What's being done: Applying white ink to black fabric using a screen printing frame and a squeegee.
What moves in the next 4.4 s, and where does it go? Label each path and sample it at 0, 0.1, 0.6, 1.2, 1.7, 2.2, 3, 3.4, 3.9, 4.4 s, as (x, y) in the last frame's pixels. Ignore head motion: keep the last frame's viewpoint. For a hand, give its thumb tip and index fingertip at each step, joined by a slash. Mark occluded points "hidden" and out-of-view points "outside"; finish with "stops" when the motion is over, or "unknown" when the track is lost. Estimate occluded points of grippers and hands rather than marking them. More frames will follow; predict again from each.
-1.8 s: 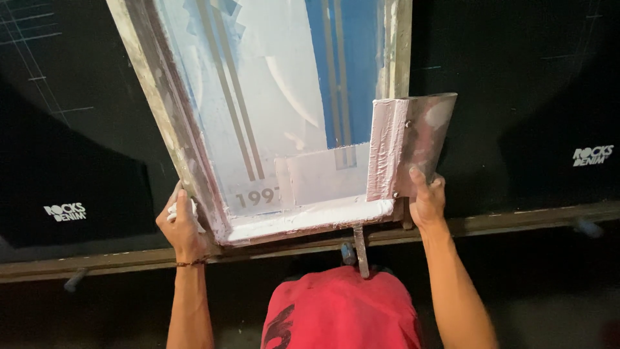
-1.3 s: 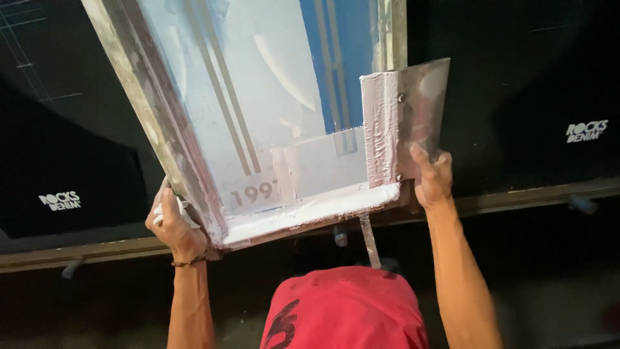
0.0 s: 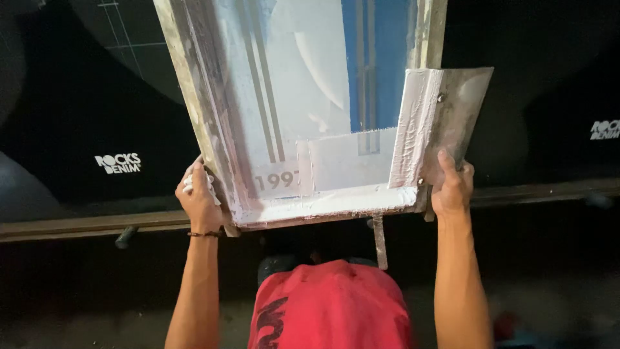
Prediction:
wooden screen printing frame: (310, 107) (311, 106) (321, 98) stops
ink-covered metal squeegee: (436, 128) (436, 134) (440, 137) (441, 140) (448, 141) (451, 139) (452, 139) (453, 137) (454, 135) (444, 136)
small crumpled white rag: (192, 185) (190, 189) (297, 199) (353, 197) (354, 196) (343, 193) (290, 156) (271, 146) (328, 174) (289, 156)
left hand: (199, 165)/(202, 155) (192, 164)/(197, 158) (317, 186)/(321, 179) (380, 193)/(381, 183) (378, 195)/(380, 192) (364, 191)/(367, 191) (305, 159)/(308, 154) (292, 146)/(295, 144) (355, 172)/(355, 171) (311, 156)/(312, 156)
right hand: (432, 141)/(435, 150) (433, 147)/(435, 152) (431, 161)/(445, 167) (447, 177)/(442, 177) (427, 170)/(444, 173) (435, 163)/(454, 171) (442, 163)/(455, 170) (443, 163)/(451, 171) (442, 159)/(452, 172) (453, 173)/(446, 169)

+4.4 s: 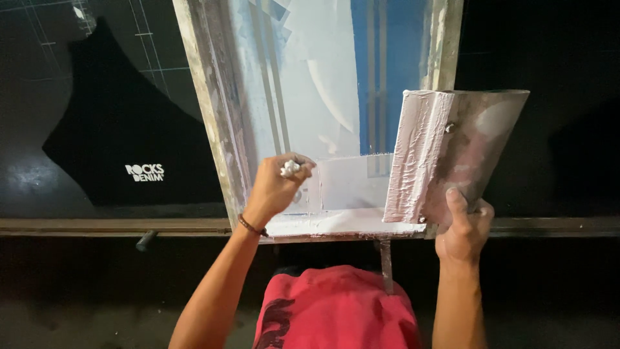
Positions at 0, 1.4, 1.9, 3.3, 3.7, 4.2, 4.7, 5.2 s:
small crumpled white rag: (290, 169) (276, 132) hidden (289, 168) (299, 158) (269, 161) (271, 167) (250, 177)
left hand: (311, 170)/(313, 170) (286, 136)/(289, 124) (274, 134)/(285, 99) (287, 156)/(288, 139) (294, 152)/(295, 124) (275, 157)/(266, 139) (268, 169)/(247, 132) (263, 167)/(253, 150)
right hand: (456, 196)/(451, 191) (448, 178)/(450, 189) (442, 178)/(453, 187) (441, 183)/(453, 200) (444, 185)/(458, 209) (462, 196)/(461, 190) (456, 195)/(451, 191) (458, 196)/(454, 192)

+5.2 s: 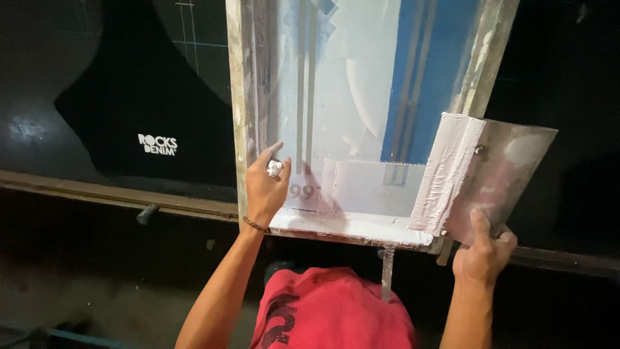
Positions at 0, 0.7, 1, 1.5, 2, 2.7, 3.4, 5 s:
wooden screen printing frame: (356, 118) (356, 118) (356, 118) (356, 118) (356, 122) (361, 115) (366, 120) (364, 131)
ink-covered metal squeegee: (480, 179) (478, 177) (479, 177) (478, 177) (464, 171) (468, 172) (475, 177) hidden
small crumpled white rag: (274, 169) (278, 174) (273, 175) (281, 182) (223, 184) (215, 187) (225, 178) (236, 168)
left hand: (289, 160)/(281, 142) (302, 165)/(305, 168) (291, 159)/(302, 152) (282, 160)/(295, 148) (241, 166)/(244, 178) (223, 174)/(224, 170) (233, 171)/(234, 163) (249, 160)/(255, 151)
right hand: (481, 216)/(476, 211) (480, 216)/(477, 211) (481, 215)/(477, 210) (481, 214)/(476, 210) (468, 204)/(466, 196) (472, 202)/(470, 198) (481, 205)/(476, 195) unknown

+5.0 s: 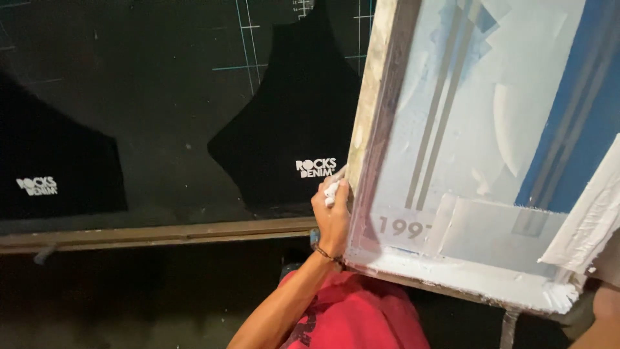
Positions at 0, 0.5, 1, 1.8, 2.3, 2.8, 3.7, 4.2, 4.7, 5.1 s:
wooden screen printing frame: (494, 145) (497, 140) (493, 149) (488, 167) (490, 163) (490, 166) (485, 172) (497, 182) stops
ink-covered metal squeegee: hidden hidden hidden outside outside outside (617, 181) outside (539, 223) (503, 242)
small crumpled white rag: (331, 192) (332, 192) (325, 190) (326, 192) (325, 197) (330, 201) (333, 202) (342, 245) (432, 265) (457, 243)
left hand: (346, 182)/(350, 172) (347, 182)/(350, 168) (342, 180)/(343, 167) (338, 182)/(337, 168) (338, 185)/(332, 171) (341, 184)/(334, 169) (347, 185)/(341, 168) (340, 235)/(334, 215) (452, 243)/(447, 237) (460, 240)/(457, 228)

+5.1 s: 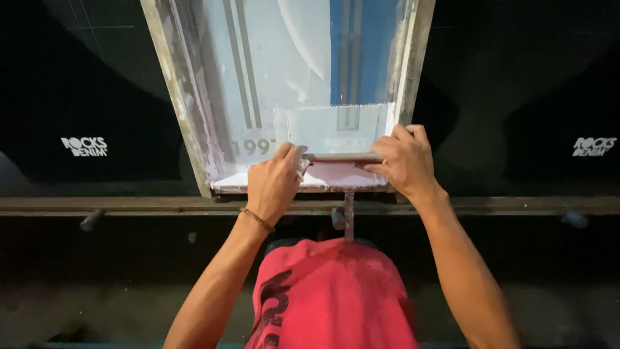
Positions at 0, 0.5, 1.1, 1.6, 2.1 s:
ink-covered metal squeegee: (344, 163) (344, 162) (348, 136) (342, 154) (343, 165)
small crumpled white rag: (302, 167) (304, 163) (298, 140) (301, 184) (301, 191)
left hand: (305, 163)/(301, 153) (304, 163)/(298, 159) (298, 138)/(302, 126) (298, 172)/(306, 160) (302, 179)/(307, 169)
right hand: (363, 171)/(381, 157) (361, 169)/(385, 157) (357, 140)/(390, 132) (387, 152)/(376, 150) (387, 165)/(378, 164)

